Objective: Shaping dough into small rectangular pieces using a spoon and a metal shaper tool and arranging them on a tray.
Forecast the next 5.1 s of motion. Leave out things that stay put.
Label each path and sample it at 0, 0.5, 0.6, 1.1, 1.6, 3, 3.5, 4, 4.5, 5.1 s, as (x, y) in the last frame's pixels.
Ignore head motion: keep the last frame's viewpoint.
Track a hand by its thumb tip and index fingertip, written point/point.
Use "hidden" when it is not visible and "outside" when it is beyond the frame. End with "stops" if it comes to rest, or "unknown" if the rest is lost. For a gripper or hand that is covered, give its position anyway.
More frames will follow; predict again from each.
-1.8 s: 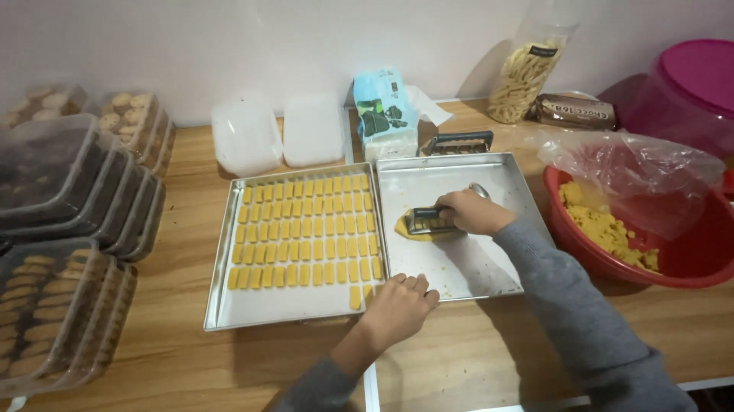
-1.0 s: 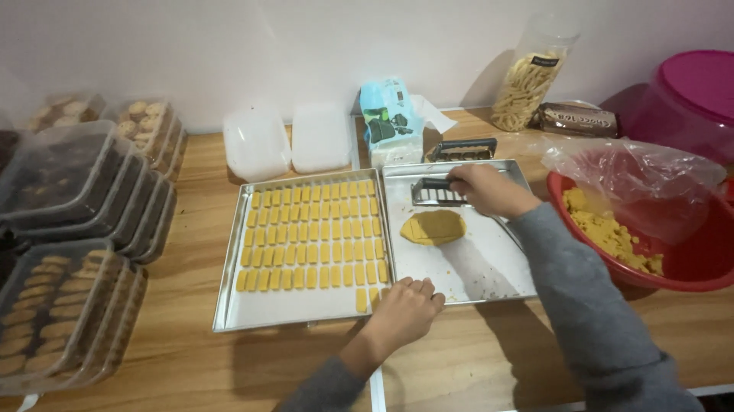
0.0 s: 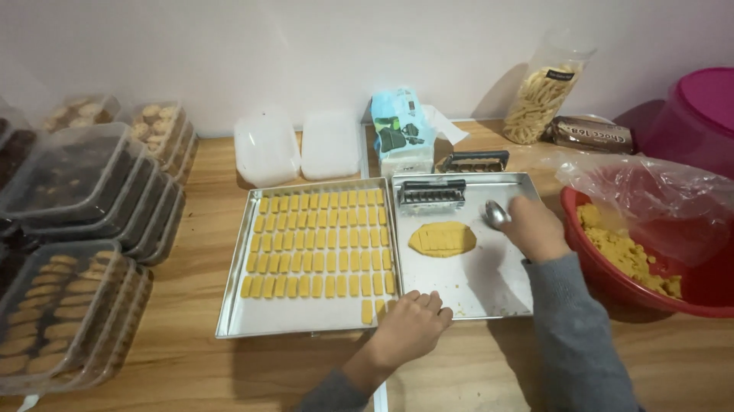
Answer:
metal spoon: (500, 217) (506, 227) (506, 227) (509, 208) (510, 199) (489, 207) (488, 211) (486, 210) (482, 210) (479, 210)
right hand: (500, 223)/(511, 229) (518, 239)/(520, 238) (523, 236)/(519, 242) (521, 227)/(521, 222) (511, 201)/(513, 186) (488, 210)/(490, 206) (489, 209)/(494, 206) (484, 211)/(487, 208) (478, 213)/(481, 208) (477, 210)/(480, 208)

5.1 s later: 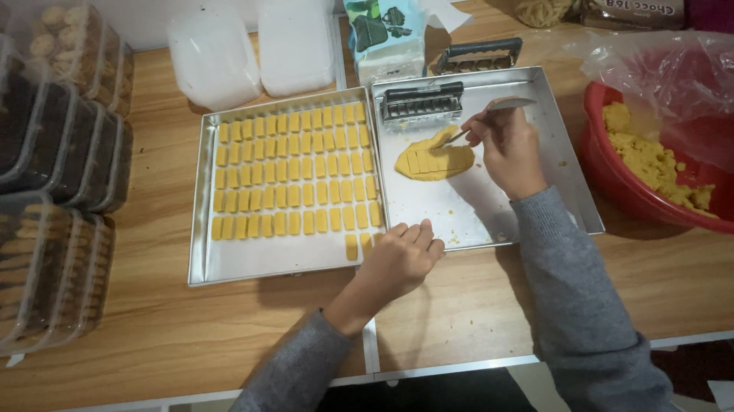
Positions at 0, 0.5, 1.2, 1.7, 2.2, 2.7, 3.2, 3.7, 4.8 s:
metal spoon: (481, 120) (478, 122) (463, 129) (456, 128) (447, 130) (444, 129) (438, 130) (434, 140) (440, 144)
long dough trimming: (445, 134) (442, 133) (439, 133) hidden hidden hidden hidden hidden (414, 142)
right hand: (478, 121)/(482, 117) (473, 126)/(476, 121) (460, 131)/(463, 126) (450, 131)/(455, 126) (443, 133)/(443, 128) (438, 135)/(438, 127) (426, 134)/(427, 129) (419, 135)/(414, 141) (426, 145)/(418, 154)

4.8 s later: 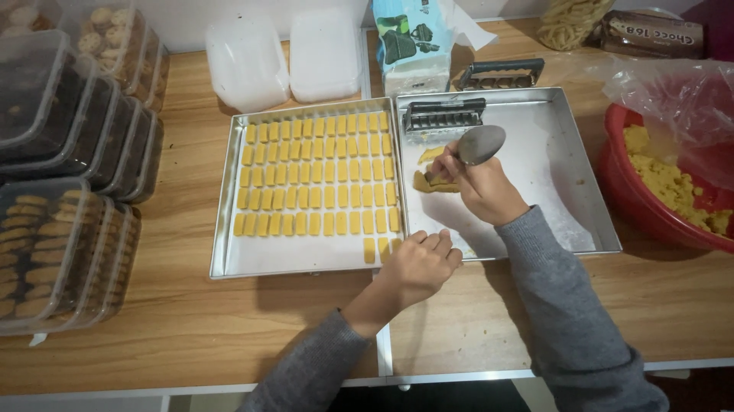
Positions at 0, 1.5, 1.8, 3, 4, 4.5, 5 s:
metal spoon: (462, 156) (473, 148) (476, 144) (478, 145) (489, 144) (497, 141) (498, 142)
thin curved dough scrap: hidden hidden (453, 187) (452, 190) (459, 195) (469, 198) (475, 201)
right hand: (449, 155)/(440, 164) (458, 148)/(457, 155) (461, 149)/(462, 152) (463, 148)/(465, 152) (470, 146)/(472, 150) (478, 145)/(482, 148) (476, 146)/(480, 151)

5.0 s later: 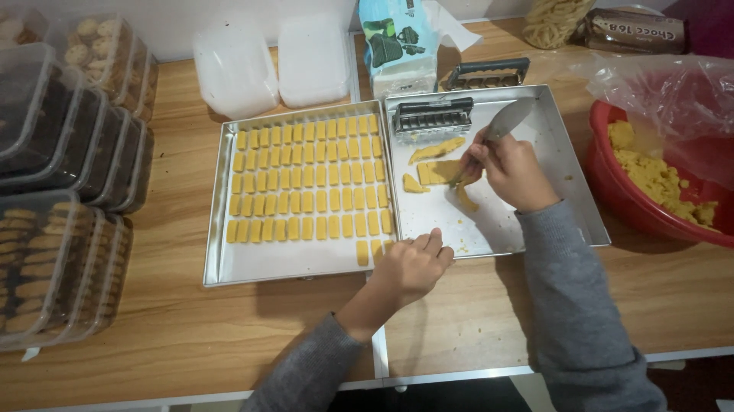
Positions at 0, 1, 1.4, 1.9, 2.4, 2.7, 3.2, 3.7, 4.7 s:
metal spoon: (486, 141) (501, 137) (510, 135) (516, 133) (516, 134) (516, 133) (512, 132) (513, 131) (521, 126)
right hand: (465, 145)/(469, 150) (483, 142)/(486, 150) (495, 138)/(498, 148) (504, 135)/(506, 144) (506, 134)/(504, 143) (503, 132)/(501, 142) (500, 135)/(497, 141) (503, 132)/(495, 140) (510, 127)/(506, 138)

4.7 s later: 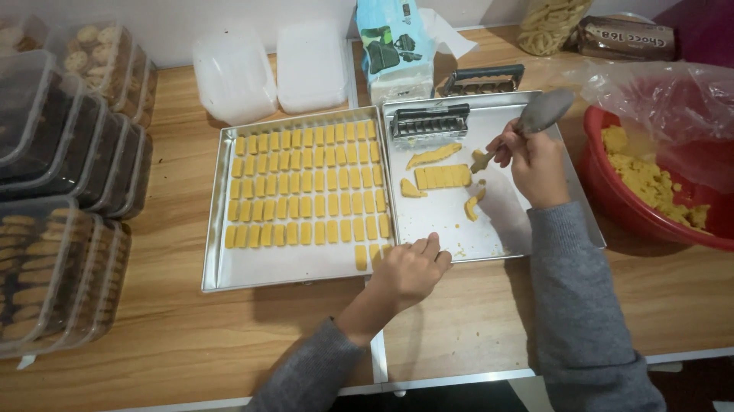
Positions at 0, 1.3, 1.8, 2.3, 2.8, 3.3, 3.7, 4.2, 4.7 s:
metal spoon: (516, 130) (440, 162) (463, 158) (461, 160) (546, 116) (524, 157) (512, 167) (502, 193) (502, 193)
long dough trimming: (434, 156) (434, 156) (434, 156) (434, 156) (434, 156) (434, 156) (434, 156) (434, 156) (420, 160)
angular dough scrap: (409, 189) (411, 193) (411, 217) stops
right hand: (505, 131)/(501, 142) (428, 168)/(417, 170) (449, 163)/(442, 161) (439, 166)/(433, 169) (529, 115)/(521, 121) (528, 165)/(526, 164) (525, 167)/(523, 163) (451, 153)/(444, 145) (417, 158)/(437, 153)

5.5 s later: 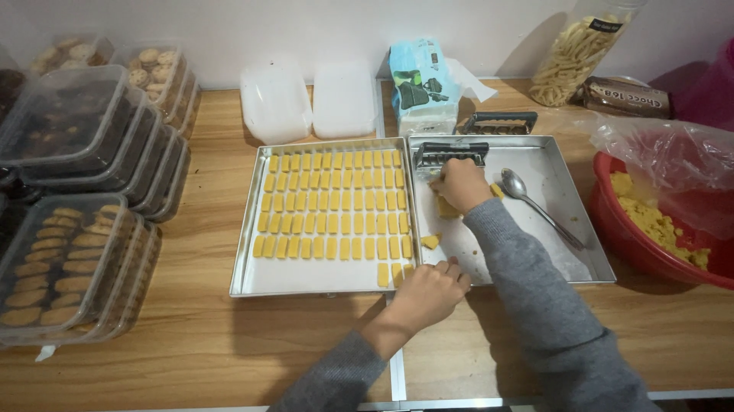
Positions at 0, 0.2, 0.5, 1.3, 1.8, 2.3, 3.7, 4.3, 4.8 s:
right hand: (434, 187)/(444, 180) (443, 184)/(449, 180) (453, 185)/(453, 184) (482, 184)/(477, 169) (504, 192)/(491, 190) (505, 193)/(491, 190) (492, 230)/(491, 219) (438, 251)/(424, 217) (426, 245)/(421, 230)

